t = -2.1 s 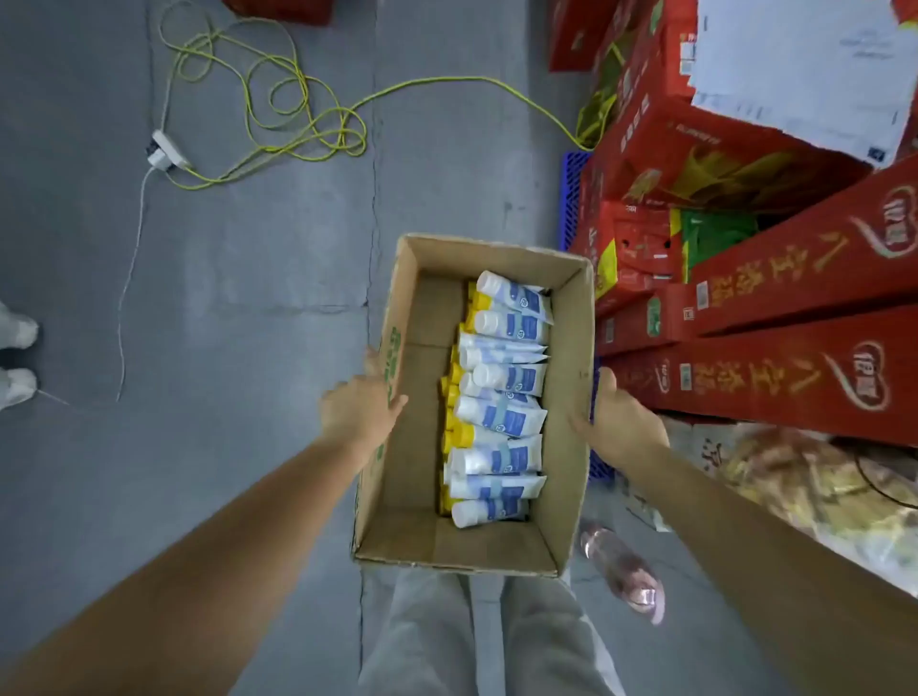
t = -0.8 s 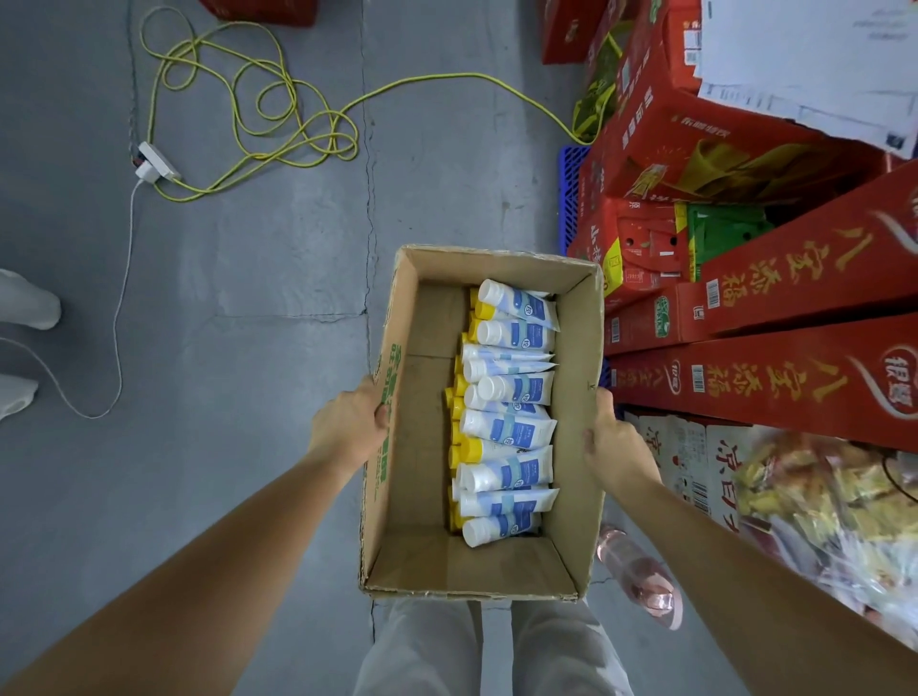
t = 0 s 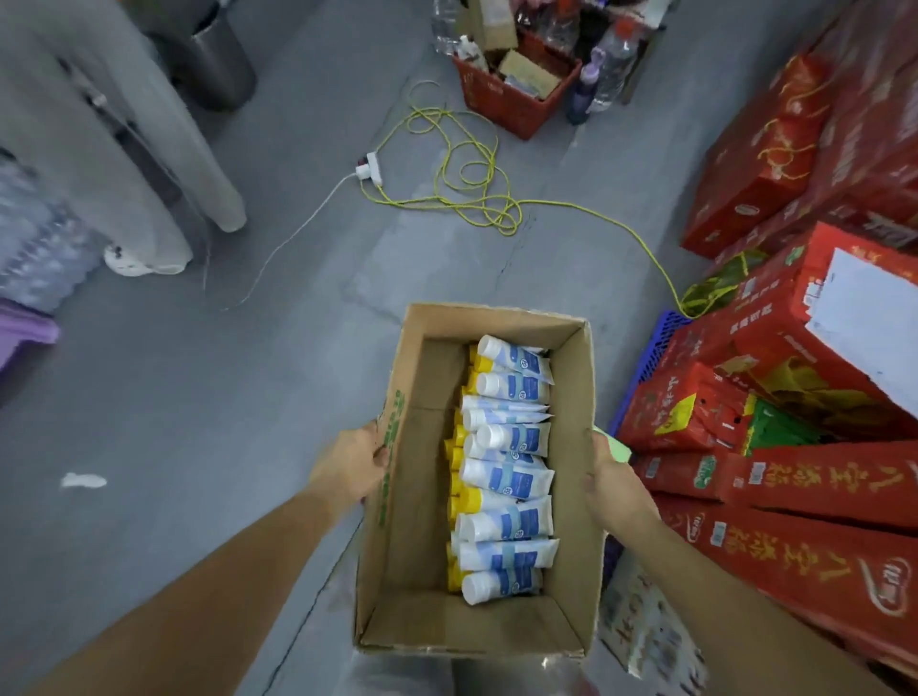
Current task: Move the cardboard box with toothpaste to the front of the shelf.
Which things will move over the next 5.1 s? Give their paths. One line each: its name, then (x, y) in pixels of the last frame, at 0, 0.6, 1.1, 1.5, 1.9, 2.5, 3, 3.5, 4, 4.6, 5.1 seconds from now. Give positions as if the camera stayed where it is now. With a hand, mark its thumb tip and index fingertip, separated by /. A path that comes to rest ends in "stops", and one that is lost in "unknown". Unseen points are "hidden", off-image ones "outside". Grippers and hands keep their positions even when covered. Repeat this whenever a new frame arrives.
open cardboard box: (480, 481) (262, 612) outside outside outside outside outside outside outside outside outside
left hand: (381, 451)/(381, 449) (136, 695)/(143, 689) outside outside outside outside outside outside outside outside outside
right hand: (593, 481)/(587, 435) (339, 517)/(312, 468) (62, 639)/(39, 598) outside outside outside outside outside outside outside outside

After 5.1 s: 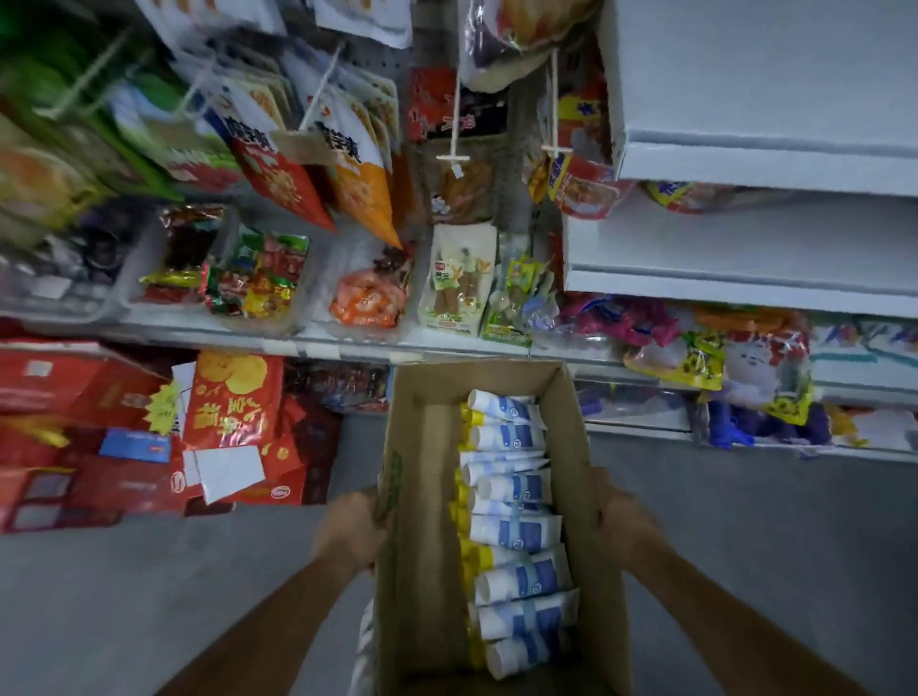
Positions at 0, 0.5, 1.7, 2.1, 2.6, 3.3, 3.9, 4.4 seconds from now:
open cardboard box: (495, 531) (496, 557) (569, 565) (569, 542) (562, 527) (561, 519) (573, 518) (558, 528)
left hand: (384, 520)/(385, 523) (383, 579)/(387, 577) (530, 668)/(534, 673) (536, 635)/(542, 641) (532, 612)/(536, 616) (543, 597)/(543, 600) (544, 619)/(519, 627) (471, 579)/(478, 579)
right hand: (598, 518)/(596, 472) (581, 480)/(568, 444) (550, 446)/(515, 443) (558, 435)/(530, 432) (556, 426)/(524, 424) (560, 421)/(535, 415) (605, 424)/(580, 411) (635, 452)/(627, 440)

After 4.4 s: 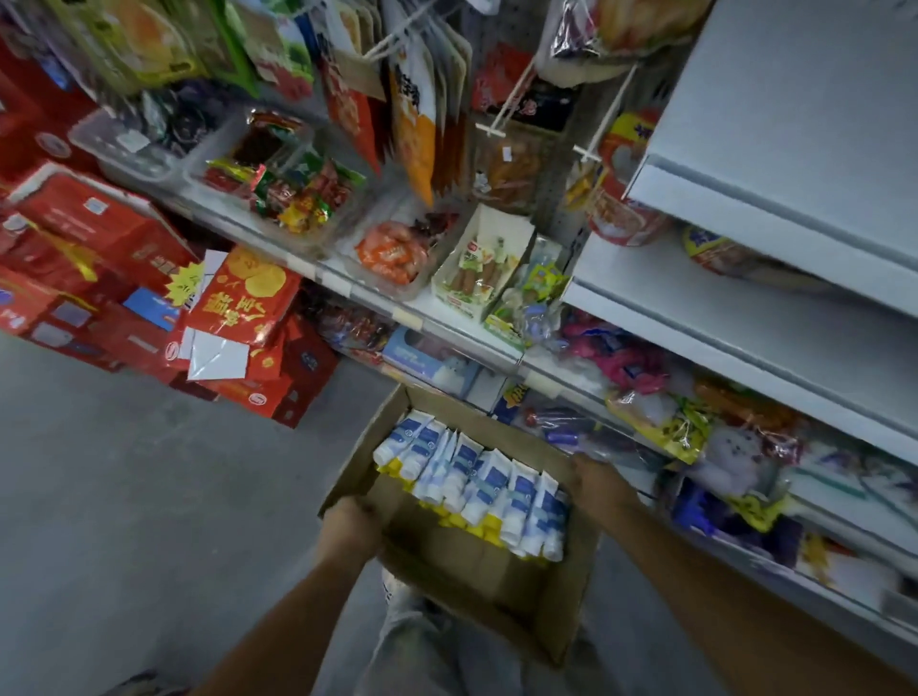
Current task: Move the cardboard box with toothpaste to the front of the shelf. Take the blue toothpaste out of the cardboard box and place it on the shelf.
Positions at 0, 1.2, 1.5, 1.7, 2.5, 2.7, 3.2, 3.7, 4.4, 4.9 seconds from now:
open cardboard box: (466, 517) (494, 478) (494, 478) (494, 478) (494, 478) (494, 478) (494, 478) (494, 478) (494, 478) hidden
blue and white toothpaste tube: (460, 471) (460, 471) (460, 471) (458, 469) (455, 476) (448, 488) (453, 478) (521, 374) (673, 195) (806, 103)
blue and white toothpaste tube: (518, 504) (518, 504) (518, 504) (516, 506) (508, 512) (515, 524) (537, 519) (627, 455) (827, 328) outside
left hand: (370, 529)/(377, 533) (446, 467)/(437, 462) (463, 470)/(445, 462) (468, 470)/(446, 460) (466, 485)/(442, 467) (459, 493)/(434, 484) (452, 502)/(448, 489) (504, 419)/(516, 388) (660, 267)/(678, 208) (825, 191)/(843, 119)
right hand: (570, 480)/(569, 467) (546, 509)/(553, 502) (522, 518)/(536, 517) (511, 515)/(528, 518) (499, 517)/(511, 524) (501, 535)/(515, 529) (525, 543)/(546, 528) (610, 501)/(636, 484) (802, 387)/(865, 354) outside

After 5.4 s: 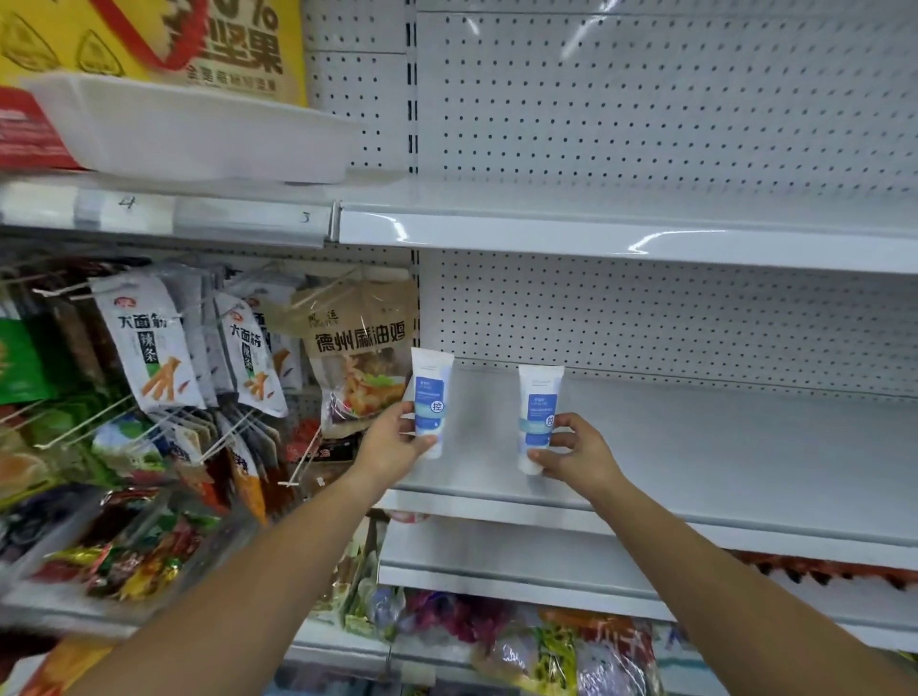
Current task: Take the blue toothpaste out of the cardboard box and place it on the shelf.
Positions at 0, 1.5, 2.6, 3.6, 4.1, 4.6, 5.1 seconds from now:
blue and white toothpaste tube: (429, 402) (442, 358) stops
blue and white toothpaste tube: (538, 418) (514, 365) (511, 359) (503, 360) stops
left hand: (437, 441)/(426, 411) (444, 384)/(436, 364) (453, 354)/(449, 344) (501, 349)/(489, 329) (498, 354)/(487, 338) (490, 365)/(481, 374) (471, 404)/(449, 394)
right hand: (529, 456)/(543, 430) (501, 392)/(518, 376) (499, 388)/(517, 369) (497, 388)/(511, 372) (496, 393)/(508, 377) (527, 385)/(535, 377) (529, 404)/(535, 388)

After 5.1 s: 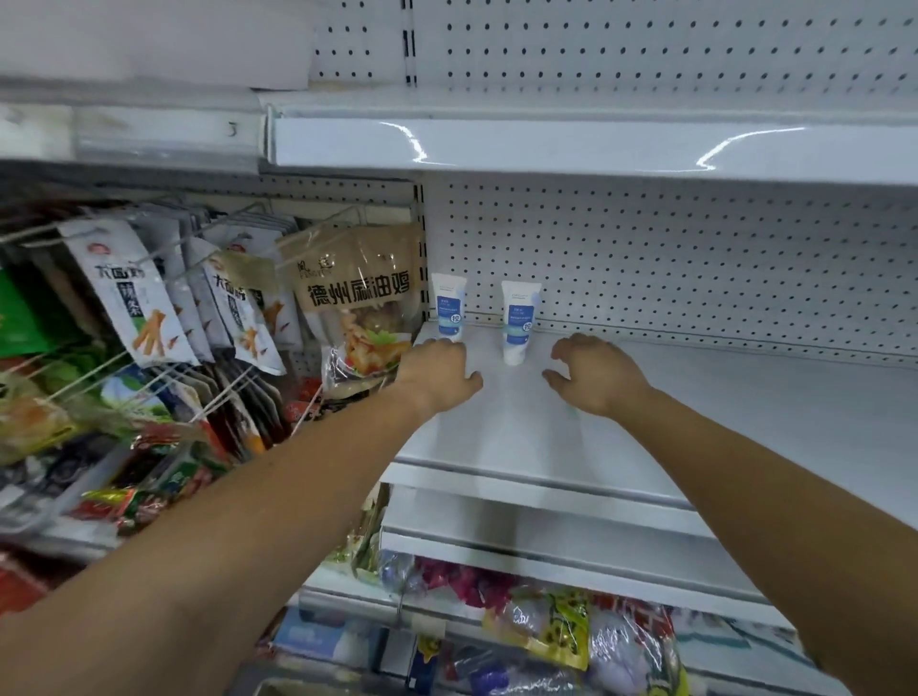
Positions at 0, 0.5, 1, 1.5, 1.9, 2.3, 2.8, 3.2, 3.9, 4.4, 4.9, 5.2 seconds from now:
blue and white toothpaste tube: hidden hidden outside outside outside outside outside outside outside outside (345, 620) (366, 543)
blue and white toothpaste tube: hidden hidden outside outside outside outside outside outside outside outside (412, 621) (447, 548)
left hand: (478, 369)/(455, 356) (383, 447)/(362, 449) (283, 596)/(266, 593) outside outside outside outside outside outside outside (344, 653)/(331, 618) (368, 572)/(358, 534)
right hand: (547, 371)/(556, 352) (467, 428)/(476, 403) (336, 569)/(343, 542) outside/(339, 692) outside outside outside outside outside outside (419, 599)/(422, 580) (456, 524)/(460, 499)

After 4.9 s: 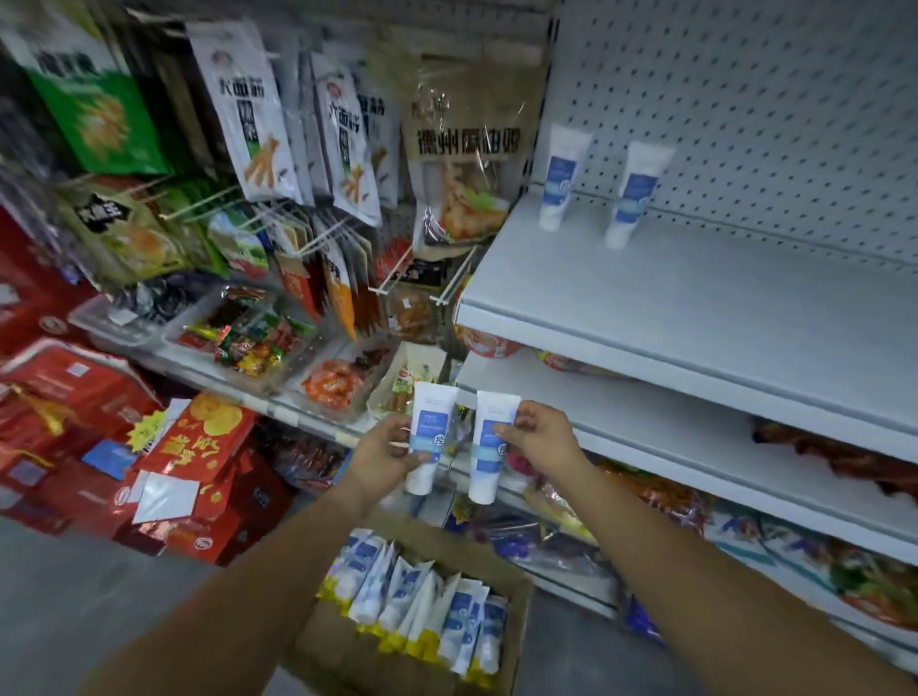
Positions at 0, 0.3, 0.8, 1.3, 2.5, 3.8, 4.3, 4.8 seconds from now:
blue and white toothpaste tube: (429, 438) (466, 365) (600, 295) (800, 262) (714, 213) stops
blue and white toothpaste tube: (491, 446) (545, 377) (735, 307) outside (882, 200) (858, 207) (823, 216) (798, 222)
left hand: (425, 463)/(414, 436) (465, 390)/(457, 359) (592, 324)/(583, 290) (786, 294)/(769, 254) (706, 237)/(696, 213) (710, 254)/(713, 247) (783, 259)/(769, 234) (763, 258)/(762, 234)
right hand: (496, 434)/(500, 420) (551, 364)/(557, 345) (734, 290)/(744, 270) outside (867, 203)/(885, 184) (844, 208)/(857, 188) (812, 217)/(832, 191) (794, 222)/(813, 208)

